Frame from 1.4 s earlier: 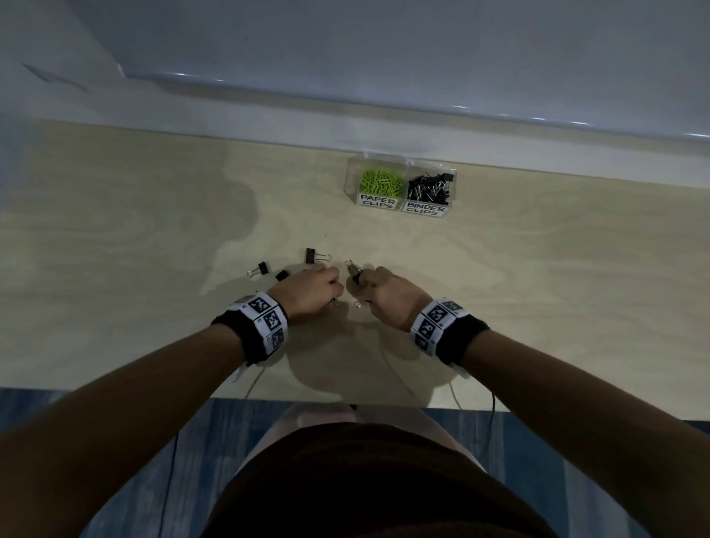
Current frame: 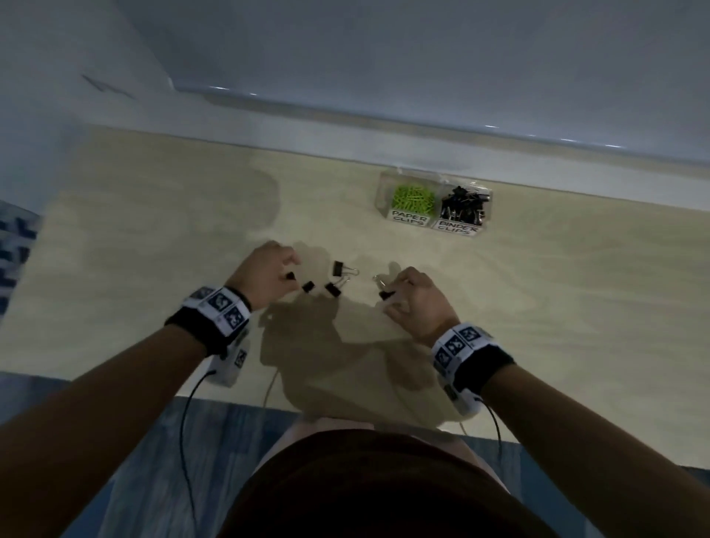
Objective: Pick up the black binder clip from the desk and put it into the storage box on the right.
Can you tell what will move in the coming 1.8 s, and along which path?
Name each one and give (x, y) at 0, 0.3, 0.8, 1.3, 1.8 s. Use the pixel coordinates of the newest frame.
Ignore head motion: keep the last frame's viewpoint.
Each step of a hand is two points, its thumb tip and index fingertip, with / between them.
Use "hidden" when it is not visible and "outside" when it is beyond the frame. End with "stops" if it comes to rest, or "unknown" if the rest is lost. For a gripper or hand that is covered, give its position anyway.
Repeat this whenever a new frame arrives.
black binder clip: (339, 268) (339, 268) (340, 269) (484, 219) hidden
black binder clip: (308, 286) (305, 289) (303, 292) (437, 197) hidden
left hand: (297, 284)/(297, 266) (305, 300)/(309, 283) (313, 297)/(307, 283) (436, 210)/(435, 196) (459, 200)/(463, 182)
right hand: (388, 308)/(384, 290) (380, 297)/(380, 288) (341, 269)/(328, 263) (473, 224)/(477, 214) (469, 221)/(477, 203)

